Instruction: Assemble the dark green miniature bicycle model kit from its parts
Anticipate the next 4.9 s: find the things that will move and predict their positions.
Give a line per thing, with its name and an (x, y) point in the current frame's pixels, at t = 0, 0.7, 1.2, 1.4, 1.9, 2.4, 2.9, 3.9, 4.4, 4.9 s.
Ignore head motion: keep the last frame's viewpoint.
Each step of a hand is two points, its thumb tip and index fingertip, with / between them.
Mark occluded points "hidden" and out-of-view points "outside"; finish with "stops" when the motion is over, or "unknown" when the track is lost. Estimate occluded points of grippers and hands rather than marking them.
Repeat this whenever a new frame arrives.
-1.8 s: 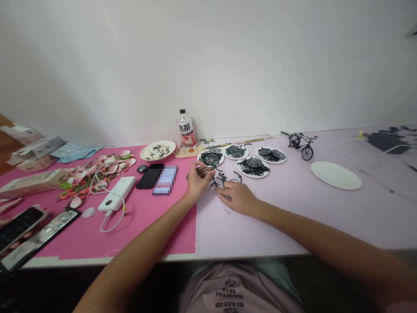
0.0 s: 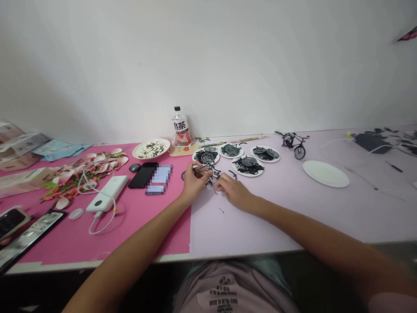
left hand: (214, 171)/(200, 166) (216, 171)/(206, 168) (210, 167)/(199, 164) (210, 168)/(198, 159) (210, 168)/(211, 168) (211, 172)/(215, 166) (216, 172)/(214, 165) (216, 172)/(215, 172) (214, 173)/(214, 166) (214, 173)/(213, 168)
right hand: (221, 188)/(217, 191) (224, 176)/(226, 183) (225, 178)/(225, 185) (224, 178)/(225, 185) (223, 179)/(224, 186) (222, 181)/(223, 186) (223, 182)/(223, 187) (227, 179)/(228, 186) stops

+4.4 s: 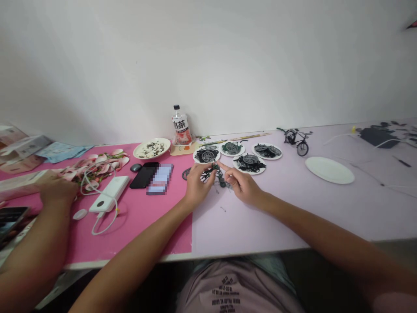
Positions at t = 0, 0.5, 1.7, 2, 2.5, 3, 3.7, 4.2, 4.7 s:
dark green miniature bicycle frame: (218, 176) (218, 176) (224, 179) (224, 179) (224, 180) stops
left hand: (215, 171)/(214, 165) (215, 172)/(214, 166) (223, 177)/(221, 175) (224, 178)/(221, 176) (225, 179)/(221, 177) (227, 182)/(223, 181) (229, 185)/(223, 187) (229, 184)/(222, 186) (227, 181)/(221, 183)
right hand: (227, 178)/(229, 184) (228, 177)/(229, 183) (227, 171)/(226, 175) (226, 171)/(226, 174) (225, 171)/(225, 173) (229, 168)/(227, 172) (225, 176)/(226, 178) (226, 176)/(226, 179) (226, 174)/(228, 176)

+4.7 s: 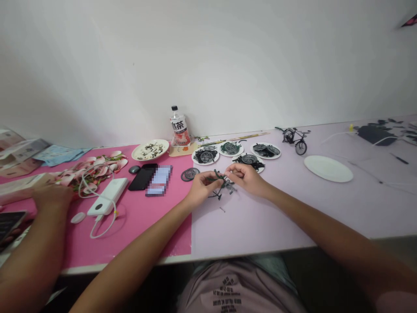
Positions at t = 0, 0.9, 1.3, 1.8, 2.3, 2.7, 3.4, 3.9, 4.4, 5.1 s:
left hand: (226, 181)/(220, 184) (224, 178)/(221, 183) (224, 176)/(221, 177) (223, 175)/(221, 176) (223, 174)/(220, 180) (224, 176)/(221, 175) (225, 179)/(219, 181) (225, 178)/(220, 179) (225, 178)/(220, 178) (225, 178)/(221, 174)

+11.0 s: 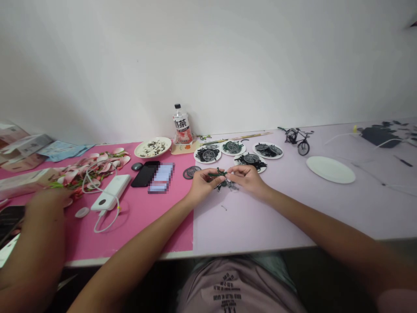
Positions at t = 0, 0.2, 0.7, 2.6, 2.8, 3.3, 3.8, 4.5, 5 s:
small thin black screwdriver: hidden hidden hidden hidden hidden hidden (239, 159) (237, 173) (236, 173)

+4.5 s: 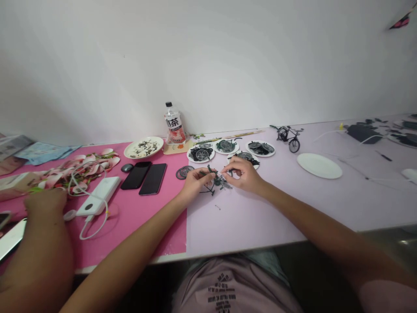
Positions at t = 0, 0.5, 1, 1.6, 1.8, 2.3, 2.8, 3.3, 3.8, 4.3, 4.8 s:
right hand: (224, 174)/(223, 174) (223, 175)/(220, 175) (228, 177)/(227, 177) (222, 174)/(228, 178) (225, 172)/(230, 176) (226, 174)/(231, 175) (225, 173)/(232, 177) stops

